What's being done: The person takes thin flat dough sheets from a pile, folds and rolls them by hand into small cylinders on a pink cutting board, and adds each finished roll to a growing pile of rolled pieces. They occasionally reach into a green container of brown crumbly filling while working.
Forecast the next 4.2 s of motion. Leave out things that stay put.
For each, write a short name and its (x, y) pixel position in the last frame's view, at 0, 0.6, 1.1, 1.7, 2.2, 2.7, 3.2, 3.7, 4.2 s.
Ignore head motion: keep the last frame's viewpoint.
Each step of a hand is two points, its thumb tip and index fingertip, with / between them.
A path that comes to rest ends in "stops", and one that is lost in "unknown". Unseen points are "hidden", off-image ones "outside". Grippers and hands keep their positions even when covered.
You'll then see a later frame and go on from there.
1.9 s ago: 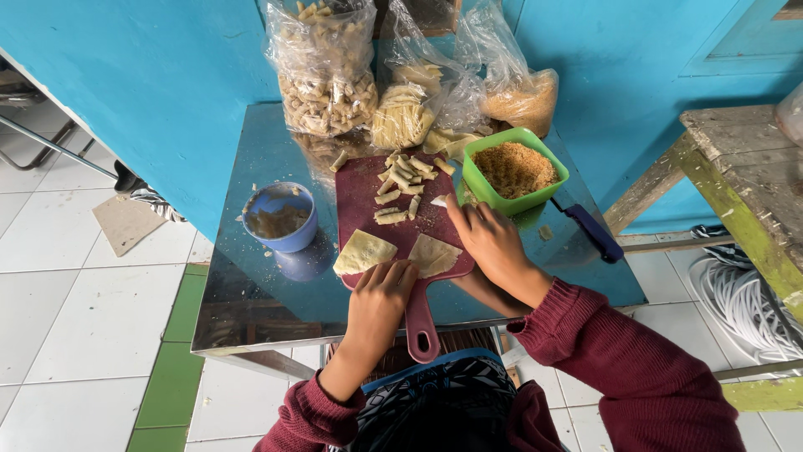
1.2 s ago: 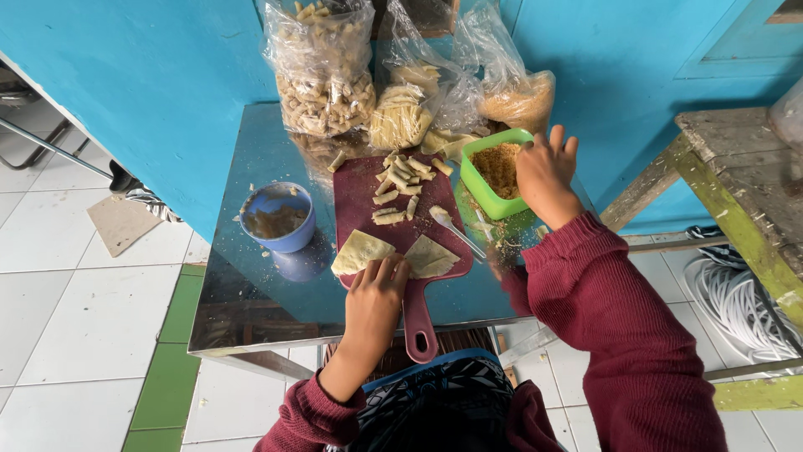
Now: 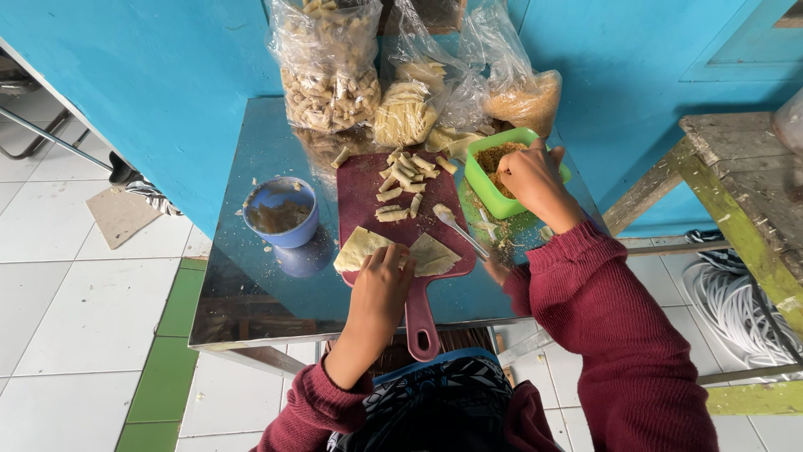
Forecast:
left hand: (409, 267)/(406, 256) (420, 268)/(406, 247) (434, 272)/(407, 245) (421, 257)/(414, 240) (428, 262)/(425, 243) (430, 264)/(421, 247) (424, 268)/(418, 261) (421, 268)/(423, 257) (424, 256)/(418, 252)
right hand: (501, 174)/(503, 180) (422, 263)/(422, 256) (434, 253)/(431, 249) (444, 253)/(446, 247) (447, 251)/(452, 243) (443, 270)/(434, 261) (437, 278)/(436, 265) (438, 275)/(437, 264) (435, 261)/(434, 254)

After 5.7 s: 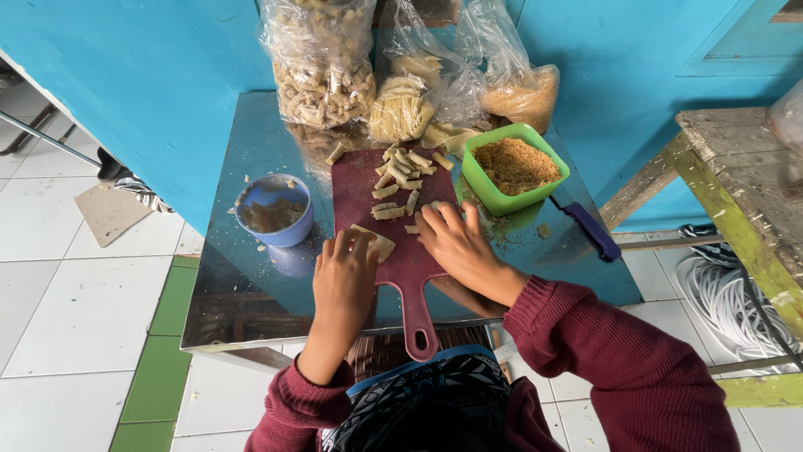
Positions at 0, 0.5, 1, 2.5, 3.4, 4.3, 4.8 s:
thin dough sheet: hidden hidden (368, 251) (431, 246) (417, 245) (426, 255) (424, 256)
small white plastic spoon: (445, 216) (445, 216) (445, 216) (440, 216) (422, 229) (444, 211) (447, 215)
left hand: (375, 255)/(371, 238) (370, 269)/(367, 248) (357, 246)/(358, 243) (433, 268)/(431, 263) (425, 278)/(431, 264) (407, 278)/(413, 264) (403, 267)/(388, 265)
right hand: (431, 240)/(425, 218) (408, 176)/(409, 169) (394, 257)/(384, 248) (463, 228)/(453, 211) (442, 249)/(425, 225) (450, 233)/(445, 219) (493, 186)/(480, 170)

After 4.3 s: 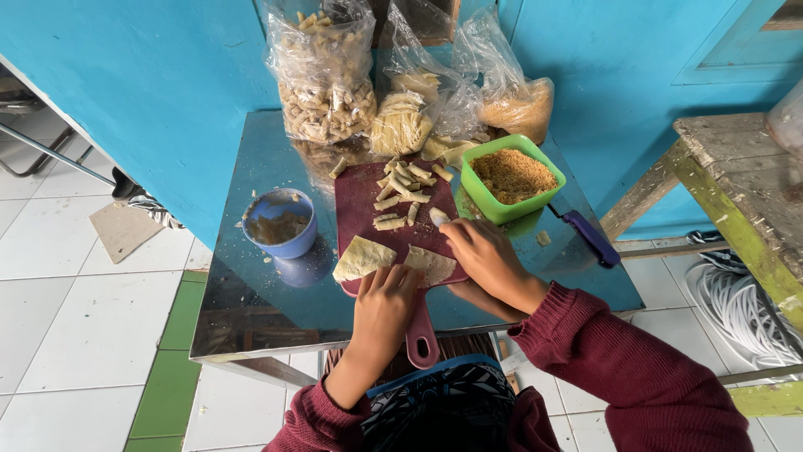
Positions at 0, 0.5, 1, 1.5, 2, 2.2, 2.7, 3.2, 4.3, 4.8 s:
thin dough sheet: (429, 265) (427, 266) (427, 266) (426, 267) (413, 263) (415, 267) (416, 269) (425, 268) (415, 260) (415, 262)
left hand: (411, 288)/(416, 274) (406, 278)/(392, 276) (402, 274)/(402, 266) (410, 282)/(401, 262) (419, 276)/(399, 255) (413, 277)/(394, 260) (402, 269)/(391, 256) (409, 267)/(400, 256) (420, 283)/(412, 278) (410, 280)/(408, 271)
right hand: (453, 243)/(447, 229) (494, 197)/(481, 180) (487, 186)/(485, 182) (432, 253)/(435, 249) (423, 273)/(415, 268) (421, 270)/(423, 264) (419, 267)/(421, 262) (444, 266)/(450, 258) (430, 294)/(430, 276) (429, 295)/(426, 275)

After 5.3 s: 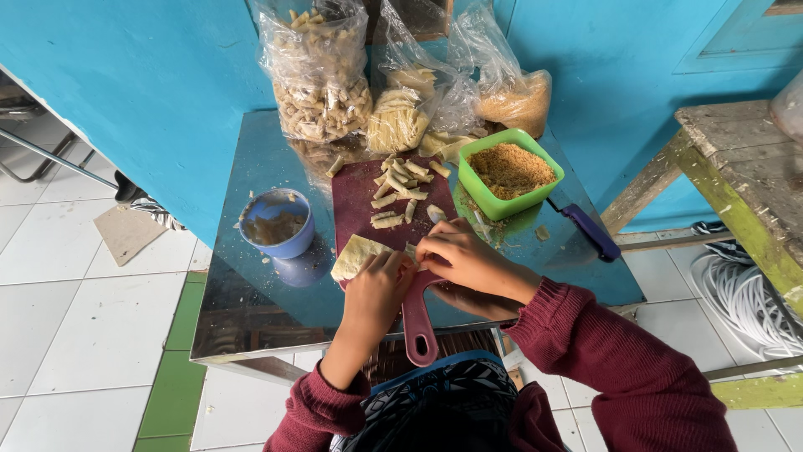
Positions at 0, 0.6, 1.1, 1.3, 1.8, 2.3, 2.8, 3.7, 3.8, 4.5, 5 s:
thin dough sheet: (412, 255) (411, 254) (412, 254) (412, 254) (412, 249) (402, 245) (402, 214) hidden hidden hidden hidden
thin translucent dough sheet: hidden hidden hidden hidden hidden hidden hidden (369, 256) (369, 256) (342, 227) (332, 241)
left hand: (418, 270)/(406, 261) (409, 276)/(409, 267) (407, 261)/(405, 252) (407, 264)/(405, 259) (402, 265)/(402, 242) (384, 272)/(388, 238) (375, 266)/(371, 259) (363, 256)/(360, 254) (363, 255)/(359, 254) (326, 224)/(324, 224) (317, 242)/(314, 238)
right hand: (424, 267)/(422, 261) (430, 277)/(426, 269) (425, 260)/(423, 254) (426, 268)/(423, 261) (423, 252)/(417, 244) (423, 256)/(408, 238) (404, 216)/(404, 205) (393, 266)/(383, 259) (394, 265)/(383, 257) (392, 272)/(377, 267) (385, 268)/(361, 255)

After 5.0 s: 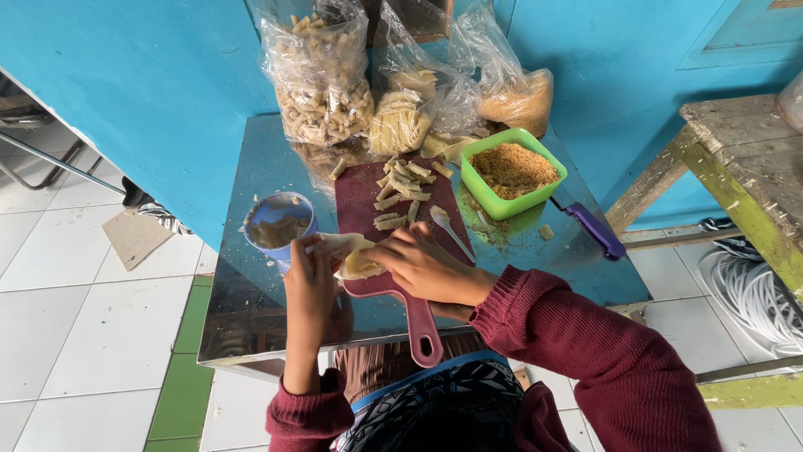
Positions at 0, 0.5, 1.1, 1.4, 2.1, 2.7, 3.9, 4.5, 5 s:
thin translucent dough sheet: (336, 244) (334, 251) (316, 254) (397, 246) (431, 262) stops
left hand: (322, 244)/(318, 240) (344, 254)/(314, 235) (330, 254)/(295, 238) (416, 258)/(365, 213) (412, 256)/(407, 241) (398, 256)/(392, 248) (386, 270)/(387, 259) (388, 272)/(384, 264) (397, 252)/(378, 257)
right hand: (390, 270)/(365, 257) (386, 282)/(365, 267) (384, 270)/(370, 261) (406, 223)/(392, 238) (434, 247)/(426, 239) (437, 247)/(430, 229) (451, 162)/(453, 170) (466, 159)/(459, 157) (430, 155)/(434, 152)

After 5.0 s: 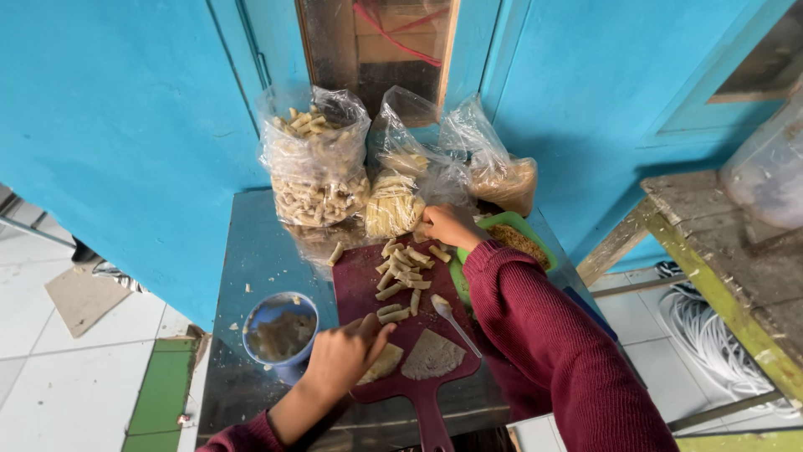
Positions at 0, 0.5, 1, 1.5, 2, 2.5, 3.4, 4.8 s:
small bunch of dough sheets: (423, 232) (436, 199) (438, 207) (406, 266) (401, 264) (392, 269) (391, 265) (391, 272)
left hand: (391, 329)/(371, 334) (389, 338)/(376, 332) (391, 334)/(377, 331) (413, 279)/(385, 248) (399, 269)/(400, 262) (395, 271)/(399, 260) (399, 276)/(399, 268) (403, 281)/(407, 274)
right hand: (417, 223)/(421, 220) (427, 191)/(431, 203) (434, 182)/(416, 195) (423, 247)/(402, 257) (417, 260)/(406, 259) (410, 274)/(406, 268) (410, 275)/(407, 270) (408, 283)/(405, 271)

